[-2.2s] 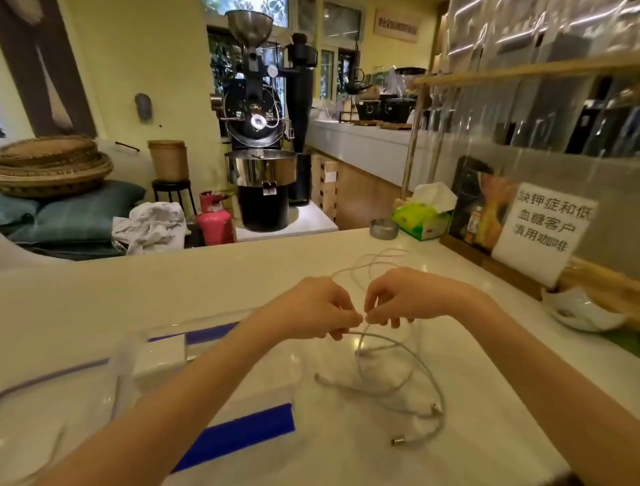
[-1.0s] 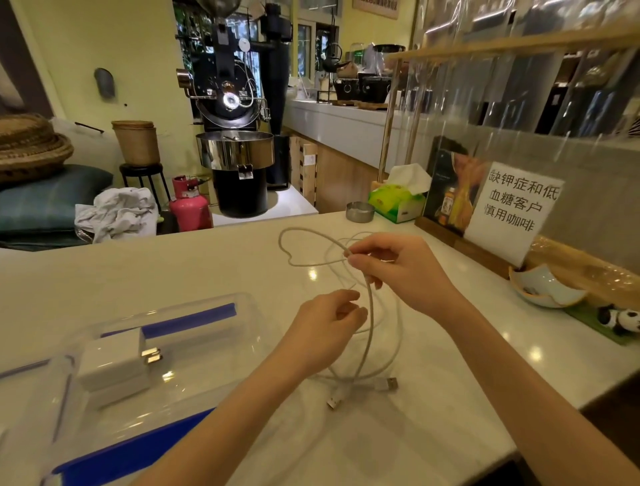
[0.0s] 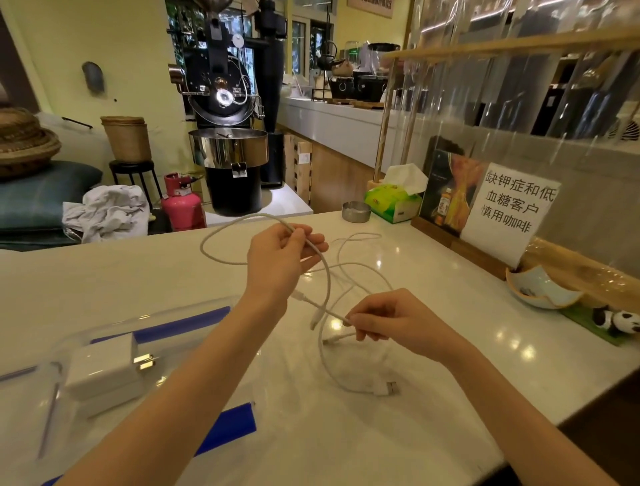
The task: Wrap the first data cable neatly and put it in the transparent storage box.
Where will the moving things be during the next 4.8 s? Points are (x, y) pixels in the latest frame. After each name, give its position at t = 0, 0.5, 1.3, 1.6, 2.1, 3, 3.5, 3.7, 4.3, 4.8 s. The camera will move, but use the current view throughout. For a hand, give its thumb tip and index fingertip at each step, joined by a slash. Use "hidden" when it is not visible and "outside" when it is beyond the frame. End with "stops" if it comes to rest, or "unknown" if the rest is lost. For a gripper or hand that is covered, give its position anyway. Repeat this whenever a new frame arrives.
white USB data cable: (310, 266) (300, 263) (269, 237) (281, 248) (250, 262) (234, 264) (231, 263) (234, 268) (242, 273) (247, 274)
left hand: (299, 228)/(315, 229) (284, 216)/(301, 215) (317, 268)/(344, 280) unknown
right hand: (349, 319)/(339, 322) (352, 330)/(345, 329) (253, 208)/(241, 196) (240, 207)/(215, 201) (226, 276)/(206, 274) (217, 260)/(213, 265) (226, 231)/(203, 244) (229, 233)/(201, 239) (228, 231)/(218, 251) (228, 225)/(215, 243)

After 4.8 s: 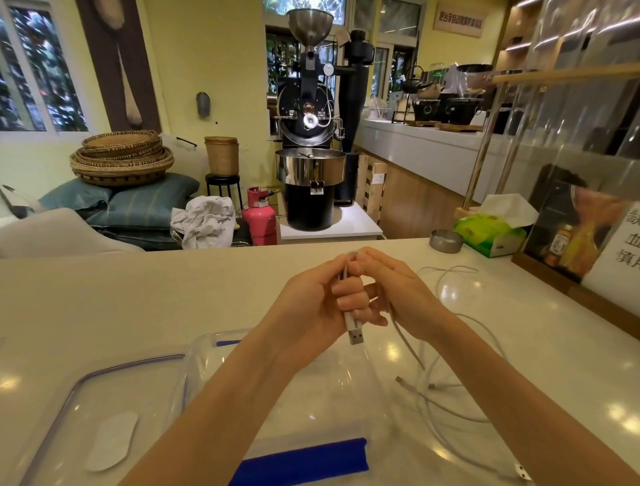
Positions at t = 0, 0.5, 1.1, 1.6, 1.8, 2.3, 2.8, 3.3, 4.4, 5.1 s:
white USB data cable: (372, 306) (342, 300) (379, 293) (363, 308) (351, 321) (382, 305) (363, 298) (370, 314) (330, 319) (348, 330)
left hand: (348, 251)/(358, 270) (329, 208)/(337, 216) (373, 266)/(404, 304) (341, 218)/(356, 233) (335, 225)/(352, 241) (384, 267)/(405, 308) (334, 215)/(351, 239) (364, 259)/(373, 294) (315, 244)/(329, 274) (364, 275)/(389, 318)
right hand: (353, 253)/(339, 270) (346, 335)/(324, 300) (381, 263)/(373, 250) (361, 318)/(338, 307) (363, 345)/(335, 335) (390, 268)/(382, 256) (358, 308)/(344, 325) (385, 309)/(372, 311) (337, 358)/(341, 355) (353, 327)/(348, 319)

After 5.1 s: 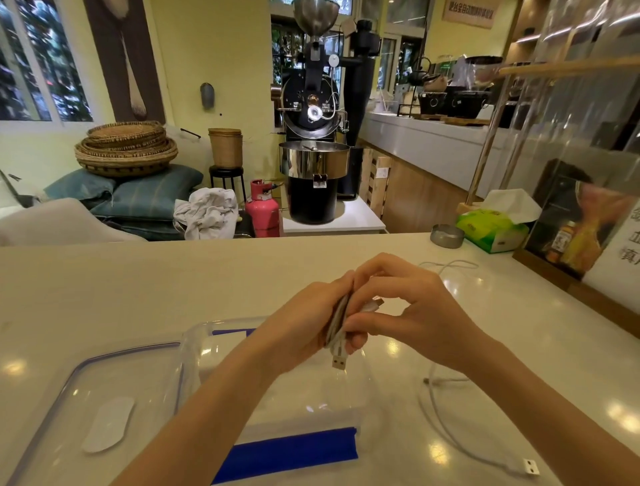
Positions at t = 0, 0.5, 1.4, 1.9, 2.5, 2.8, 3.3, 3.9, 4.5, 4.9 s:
white USB data cable: (340, 321) (355, 349) (359, 318) (361, 322) (349, 306) (348, 308) (341, 304) (339, 295) (316, 335) (296, 338)
left hand: (359, 266)/(381, 310) (352, 256)/(374, 313) (348, 282)/(364, 266) (345, 288)/(368, 286) (335, 276)/(357, 268) (330, 274)/(354, 269) (331, 275)/(355, 268) (321, 263)/(348, 267) (306, 297)/(330, 308) (288, 308)/(304, 321)
right hand: (345, 317)/(340, 310) (339, 305)/(331, 299) (349, 265)/(350, 280) (360, 247)/(366, 259) (348, 295)/(345, 295) (339, 300)/(335, 278) (349, 295)/(352, 275) (362, 280)/(335, 284) (354, 322)/(333, 329) (310, 306)/(321, 331)

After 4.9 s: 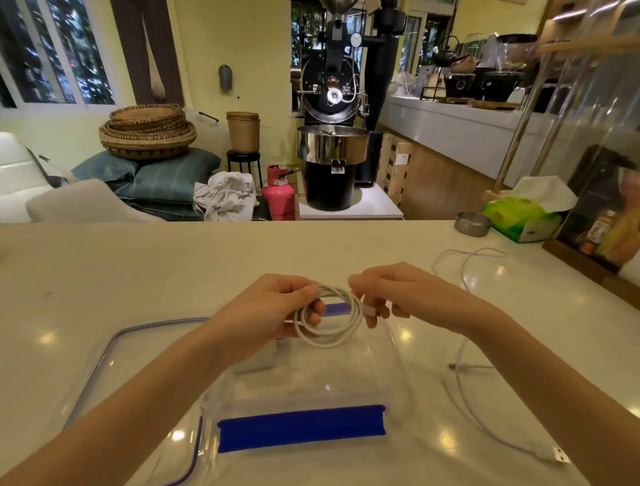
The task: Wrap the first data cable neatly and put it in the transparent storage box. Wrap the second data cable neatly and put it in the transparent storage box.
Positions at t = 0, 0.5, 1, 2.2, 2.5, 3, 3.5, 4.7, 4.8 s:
white USB data cable: (329, 316) (339, 333) (341, 343) stops
white USB data cable: (464, 346) (464, 346) (464, 346) (510, 335) (530, 340) (551, 316) (470, 303) (404, 262) (382, 261)
left hand: (318, 287)/(333, 301) (329, 308)/(316, 318) (323, 322)/(316, 313) (526, 431)/(531, 418) (527, 456)/(513, 466) (477, 259)/(500, 269) (385, 228)/(425, 233) (372, 227)/(410, 236) (363, 224)/(404, 237)
right hand: (342, 285)/(351, 311) (342, 310)/(352, 310) (339, 315)/(359, 305) (502, 368)/(494, 367) (507, 382)/(499, 383) (458, 324)/(435, 303) (409, 300)/(414, 326) (393, 224)/(391, 246) (386, 247)/(374, 251)

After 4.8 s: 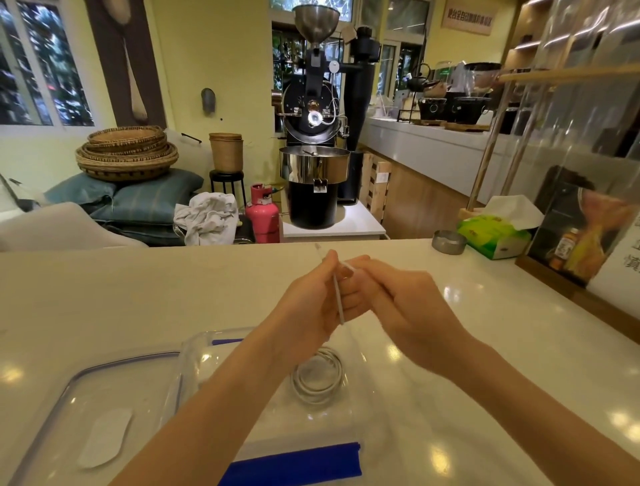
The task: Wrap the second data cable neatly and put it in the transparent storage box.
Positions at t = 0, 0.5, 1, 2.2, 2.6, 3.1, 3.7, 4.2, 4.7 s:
white USB data cable: (342, 299) (347, 308) (358, 314) (340, 281) (354, 300) (335, 242) (309, 247) (345, 297) (332, 265)
left hand: (334, 252)/(375, 264) (319, 219)/(365, 228) (371, 262)/(404, 291) (316, 203)/(356, 210) (375, 250)/(413, 291) (331, 223)/(362, 238) (305, 196)/(350, 212) (369, 254)/(392, 292) (323, 220)/(354, 242)
right hand: (356, 276)/(346, 279) (349, 335)/(340, 306) (360, 268)/(358, 269) (358, 312)/(347, 336) (345, 278)/(365, 290) (344, 227)/(335, 255) (313, 304)/(307, 321) (350, 264)/(373, 275) (342, 235)/(335, 270)

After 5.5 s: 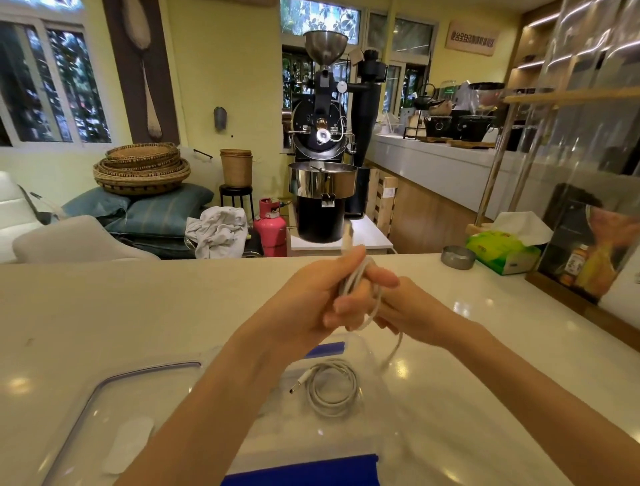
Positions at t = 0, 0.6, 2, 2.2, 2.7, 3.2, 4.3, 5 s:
white USB data cable: (360, 291) (340, 297) (339, 323) (339, 323) (334, 315) (336, 326) (351, 292) (341, 300)
left hand: (365, 242)/(398, 284) (341, 261)/(365, 309) (345, 274)/(346, 306) (341, 279)/(346, 311) (322, 266)/(345, 300) (321, 274)/(339, 313) (335, 292)/(342, 286) (333, 289)/(342, 296)
right hand: (351, 296)/(365, 318) (351, 276)/(334, 281) (348, 292)/(327, 279) (349, 295)/(331, 283) (350, 296)/(338, 286) (340, 304)/(329, 294) (367, 269)/(360, 265) (354, 278)/(345, 272)

